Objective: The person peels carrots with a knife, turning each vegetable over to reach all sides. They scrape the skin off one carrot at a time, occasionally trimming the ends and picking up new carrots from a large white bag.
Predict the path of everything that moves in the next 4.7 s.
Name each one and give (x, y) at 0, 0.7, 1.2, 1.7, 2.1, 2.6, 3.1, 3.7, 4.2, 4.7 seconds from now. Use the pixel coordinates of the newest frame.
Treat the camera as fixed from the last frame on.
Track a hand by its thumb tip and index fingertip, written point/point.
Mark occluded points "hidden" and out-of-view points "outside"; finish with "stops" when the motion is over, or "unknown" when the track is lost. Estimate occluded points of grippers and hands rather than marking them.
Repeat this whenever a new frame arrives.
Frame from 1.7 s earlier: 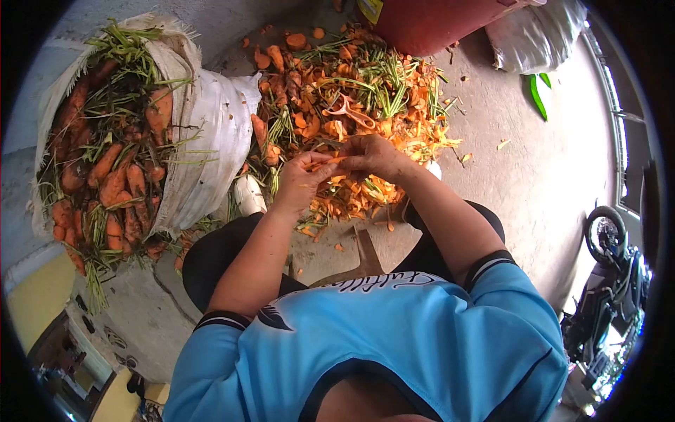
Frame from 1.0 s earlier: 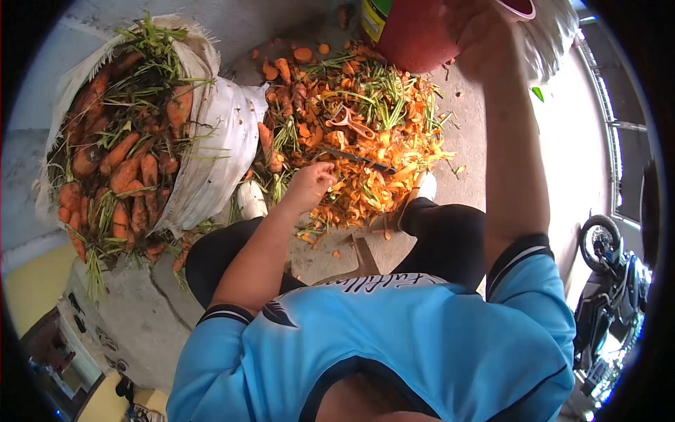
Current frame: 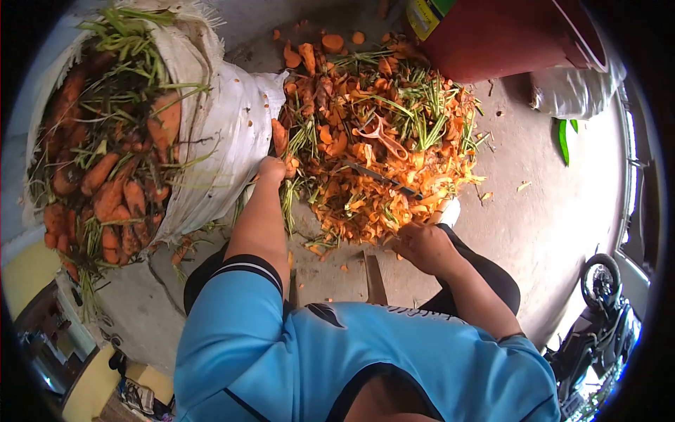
large carrot: (282, 145) (310, 167) (310, 166) (325, 168) (403, 219) (359, 193) (353, 179) (371, 194) (360, 165) (331, 172)
black-handled kitchen knife: (387, 184) (387, 184) (385, 177) (389, 161) (426, 151) (415, 138) (398, 169) (389, 155) (392, 179) (362, 190)
left hand: (278, 169)/(275, 169) (308, 159)/(301, 159) (314, 161)/(309, 164) (341, 202)/(330, 169) (376, 233)/(355, 192) (369, 221)/(367, 194) (360, 210)/(350, 191) (372, 222)/(362, 194) (377, 199)/(358, 175) (326, 146)/(335, 150)
right hand: (397, 248)/(405, 237) (397, 215)/(401, 206) (399, 182)/(400, 179) (395, 201)/(399, 190) (395, 239)/(400, 200) (417, 179)/(405, 176) (413, 195)/(419, 189) (407, 195)/(411, 184) (397, 198)/(399, 192) (379, 216)/(386, 194)

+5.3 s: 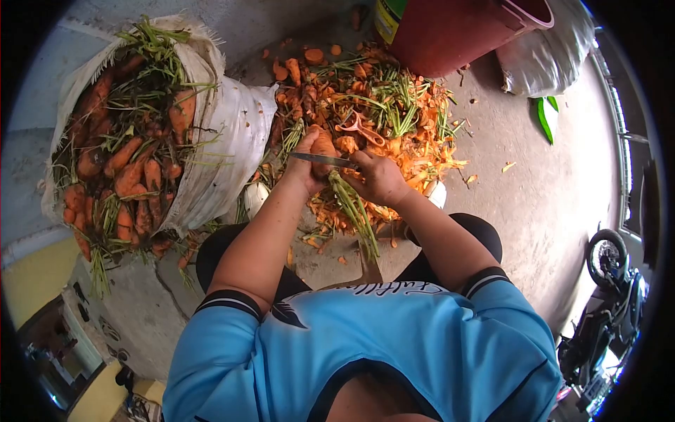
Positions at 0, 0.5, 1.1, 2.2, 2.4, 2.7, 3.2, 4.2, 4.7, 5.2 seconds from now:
large carrot: (322, 151) (330, 157) (345, 162) (301, 145) (308, 133) (314, 141) (304, 158) (328, 189) (323, 200) (323, 188)
black-handled kitchen knife: (326, 160) (323, 158) (347, 123) (403, 107) (412, 116) stops
pink Y-shaped peeler: (362, 130) (362, 130) (362, 130) (362, 130) (362, 130) (371, 137) (387, 139) (358, 135) (321, 185) (315, 199)
left hand: (315, 129)/(327, 142) (324, 136)/(337, 148) (355, 182)/(351, 150) (312, 146)/(302, 139) (297, 136)/(297, 123) (299, 133)/(305, 124) (296, 150)/(308, 152) (319, 168)/(338, 174) (315, 168)/(333, 172) (316, 162)/(334, 172)
right hand: (346, 178)/(352, 164) (354, 177)/(356, 166) (357, 153)/(357, 156) (394, 126)/(405, 125) (371, 133)/(370, 132) (369, 144)/(374, 144) (398, 141)/(401, 137) (362, 138)/(375, 136) (330, 160)/(343, 154) (336, 166)/(353, 162)

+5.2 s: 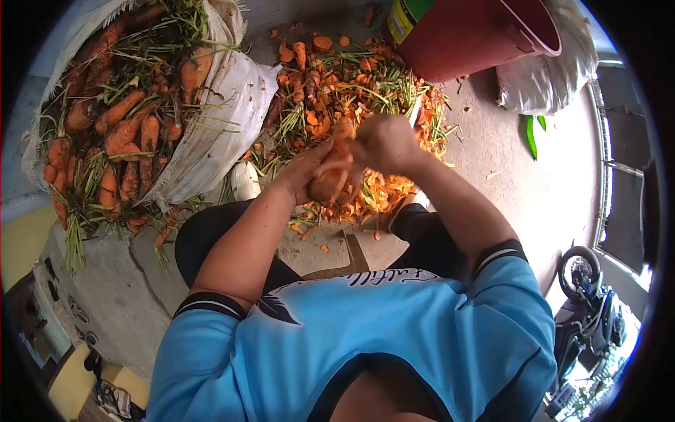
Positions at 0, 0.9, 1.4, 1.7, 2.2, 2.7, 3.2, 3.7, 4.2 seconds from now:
large carrot: (334, 167) (331, 161) (338, 175) (335, 168) (330, 182) (335, 165) (338, 165) (335, 178) (335, 176)
pink Y-shaped peeler: (340, 171) (332, 173) (374, 121) (405, 99) (343, 165) (378, 127) (406, 106) (357, 148) (336, 179)
right hand: (353, 145)/(369, 144) (340, 145)/(356, 146) (380, 102)/(387, 110) (410, 111)/(416, 101) (346, 145)/(357, 141) (378, 114)/(394, 118) (404, 94)/(416, 103) (360, 128)/(375, 129) (340, 162)/(352, 156)

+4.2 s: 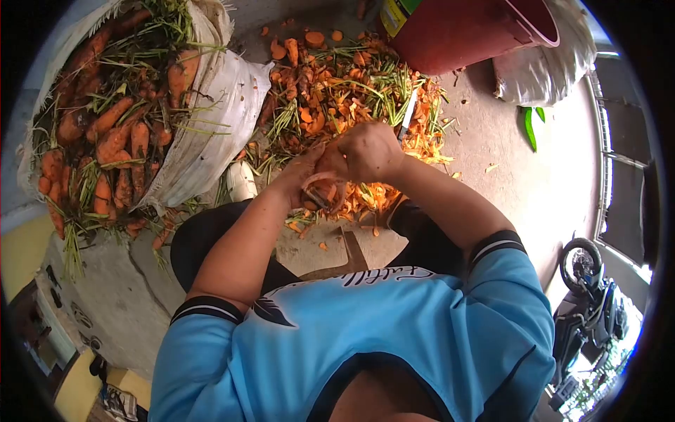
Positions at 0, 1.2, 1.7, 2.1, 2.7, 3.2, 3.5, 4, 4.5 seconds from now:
pink Y-shaped peeler: (328, 179) (340, 166) (381, 123) (367, 128) (348, 151) (328, 186) (392, 112) (386, 121) (362, 134)
left hand: (323, 138)/(337, 160) (331, 140)/(345, 162) (327, 145)/(341, 166) (326, 153)/(341, 172) (327, 148)/(342, 169) (327, 147)/(336, 166) (321, 147)/(338, 166) (323, 153)/(338, 169) (326, 153)/(337, 162)
right hand: (332, 161)/(344, 155) (349, 149)/(362, 143) (385, 113)/(398, 124) (368, 119)/(383, 125) (360, 130)/(366, 135) (334, 170)/(349, 157) (386, 103)/(402, 109) (389, 113)/(402, 120) (363, 122)/(378, 129)

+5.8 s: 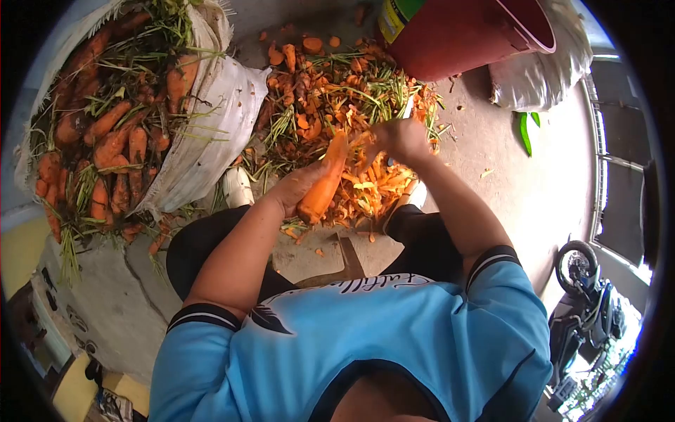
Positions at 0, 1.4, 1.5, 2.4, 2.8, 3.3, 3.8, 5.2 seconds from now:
large carrot: (324, 181) (326, 180) (324, 177) (322, 181) (321, 183) (328, 171) (330, 165) (350, 172)
black-handled kitchen knife: (407, 110) (407, 110) (407, 110) (407, 110) (407, 110) (406, 113) (407, 102) (379, 133)
pink Y-shaped peeler: (365, 148) (338, 181) (364, 130) (354, 138) (347, 150) (366, 120) stops
left hand: (325, 163)/(337, 175) (324, 159)/(335, 175) (323, 157)/(334, 174) (319, 153)/(333, 174) (319, 152)/(333, 172) (344, 177)/(337, 167) (345, 178)/(332, 155) (353, 193)/(351, 176)
right hand: (371, 145)/(384, 145) (346, 161)/(354, 160) (367, 126)/(383, 132) (367, 123)/(378, 134) (361, 137)/(366, 143) (392, 138)/(403, 138) (397, 110)/(404, 112) (354, 171)/(367, 185)

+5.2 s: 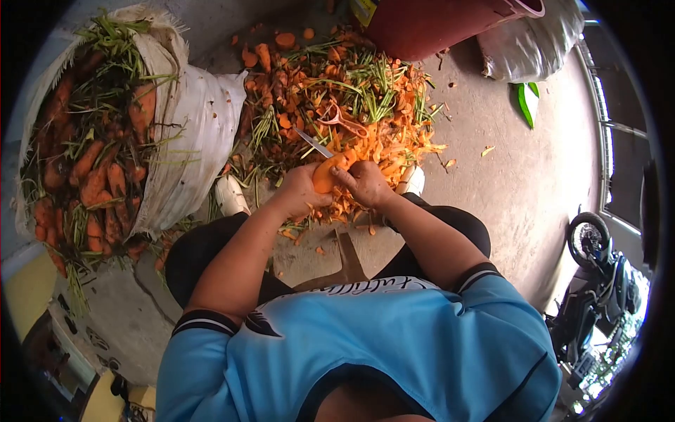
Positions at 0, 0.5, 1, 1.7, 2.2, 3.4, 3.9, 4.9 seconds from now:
large carrot: (328, 174) (326, 177) (312, 176) (324, 168) (329, 178) (321, 172) (301, 174) (322, 157)
black-handled kitchen knife: (317, 146) (316, 153) (349, 146) (331, 129) (312, 144) (341, 147) (308, 148) (335, 135)
left hand: (333, 196)/(330, 177) (330, 200)/(323, 182) (328, 180)/(318, 159) (332, 196)/(333, 159) (328, 208)/(335, 181) (335, 196)/(335, 167) (297, 141)/(302, 138) (323, 168)/(316, 140)
right hand: (330, 173)/(350, 184) (329, 170)/(344, 188) (349, 142)/(349, 173) (329, 175)/(335, 164) (325, 185)/(334, 175) (330, 164)/(338, 172) (318, 188)/(328, 172) (352, 141)/(357, 174)

